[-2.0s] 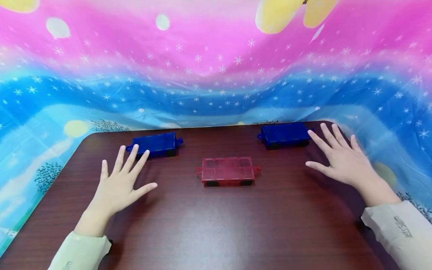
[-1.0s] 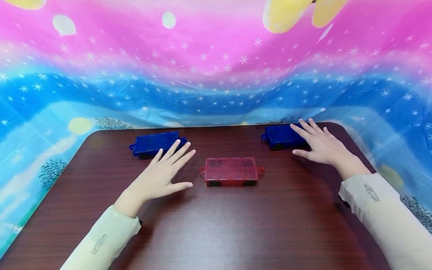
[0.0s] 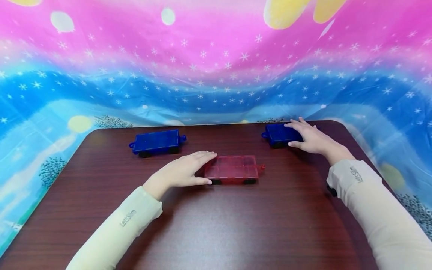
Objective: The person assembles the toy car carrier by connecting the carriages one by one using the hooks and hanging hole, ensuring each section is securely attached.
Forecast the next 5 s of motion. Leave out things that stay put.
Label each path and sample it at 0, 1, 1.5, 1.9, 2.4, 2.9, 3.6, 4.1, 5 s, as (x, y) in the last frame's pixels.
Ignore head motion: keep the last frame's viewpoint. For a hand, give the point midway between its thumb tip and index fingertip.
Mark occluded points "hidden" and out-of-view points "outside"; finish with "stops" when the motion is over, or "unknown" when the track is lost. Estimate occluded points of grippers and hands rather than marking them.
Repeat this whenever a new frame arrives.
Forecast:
blue toy carriage: (289, 135) (293, 136) (294, 141) (298, 145) (299, 152) (300, 157) (300, 165) (297, 167) (296, 169)
right hand: (289, 134) (292, 138) (294, 143) (299, 148) (302, 154) (302, 160) (301, 169) (298, 171) (296, 172)

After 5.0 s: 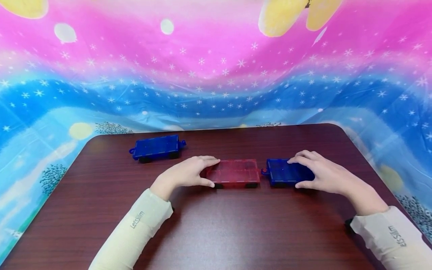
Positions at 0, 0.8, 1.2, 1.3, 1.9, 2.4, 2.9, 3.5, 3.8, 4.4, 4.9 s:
blue toy carriage: (157, 148) (157, 148) (157, 148) (157, 148) (157, 148) (157, 148) (159, 147) (159, 149) (158, 150) (154, 155) (154, 161)
left hand: (219, 173) (204, 172) (175, 163) (168, 160) (158, 147) (162, 147) (166, 147) (166, 150) (165, 152) (161, 158) (160, 164)
right hand: (295, 175) (283, 169) (269, 163) (265, 162) (243, 165) (234, 172) (233, 177) stops

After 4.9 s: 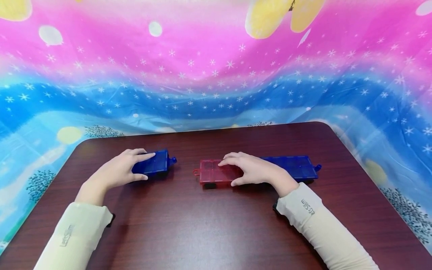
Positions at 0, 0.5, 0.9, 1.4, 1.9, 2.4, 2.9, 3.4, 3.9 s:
blue toy carriage: (146, 164) (150, 171) (155, 173) (160, 174) (163, 174) stops
left hand: (152, 166) (157, 173) (163, 176) (168, 177) unknown

